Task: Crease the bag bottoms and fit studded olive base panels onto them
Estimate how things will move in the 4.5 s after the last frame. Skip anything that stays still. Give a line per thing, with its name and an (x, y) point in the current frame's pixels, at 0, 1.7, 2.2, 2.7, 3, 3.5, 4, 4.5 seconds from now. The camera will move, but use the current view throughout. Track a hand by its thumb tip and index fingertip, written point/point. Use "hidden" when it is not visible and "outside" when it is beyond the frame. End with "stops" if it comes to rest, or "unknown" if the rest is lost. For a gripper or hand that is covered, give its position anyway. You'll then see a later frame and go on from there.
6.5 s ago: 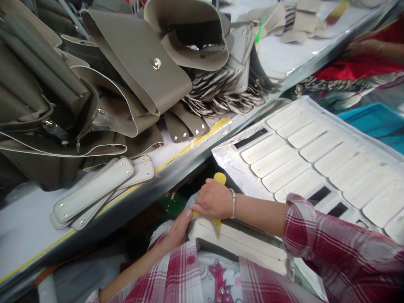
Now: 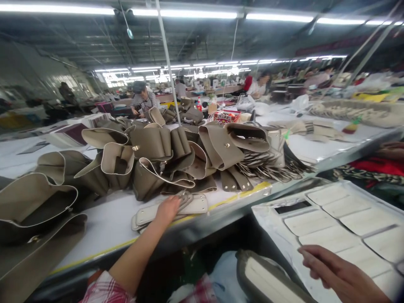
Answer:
studded olive base panel: (161, 210) (189, 275) outside outside outside outside outside outside
right hand: (301, 254)/(295, 252) outside/(201, 274) outside outside outside outside outside outside

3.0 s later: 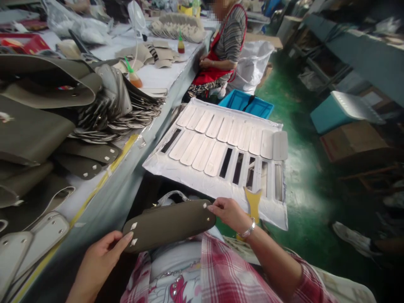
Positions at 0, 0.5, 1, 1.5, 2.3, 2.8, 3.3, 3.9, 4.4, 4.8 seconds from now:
left hand: (135, 233)/(127, 246) (127, 232)/(121, 245) (122, 232)/(118, 246) (147, 225)/(145, 213) (216, 228)/(210, 200) (216, 225)/(210, 199) (214, 227)/(211, 199) (134, 234)/(130, 228) (125, 230)/(120, 244) (127, 231)/(116, 243)
right hand: (212, 207)/(217, 213) (205, 207)/(216, 215) (202, 206)/(213, 216) (209, 206)/(217, 212) (214, 207)/(220, 213) (215, 207)/(220, 211) (213, 209)/(221, 205) (192, 214)/(192, 193) (145, 246)/(139, 213) (143, 245)/(138, 213)

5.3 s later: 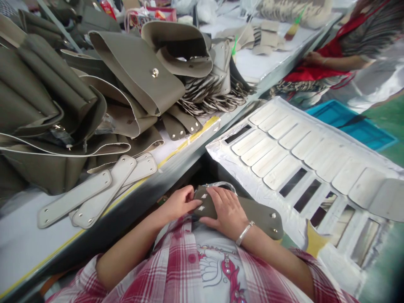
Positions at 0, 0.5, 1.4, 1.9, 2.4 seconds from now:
left hand: (201, 203)/(191, 202) (201, 201)/(191, 199) (218, 227)/(226, 197) (241, 232)/(241, 198) (232, 235)/(240, 197)
right hand: (202, 219)/(206, 191) (203, 220)/(208, 188) (251, 239)/(256, 206) (241, 238)/(247, 199) (253, 203)/(254, 204)

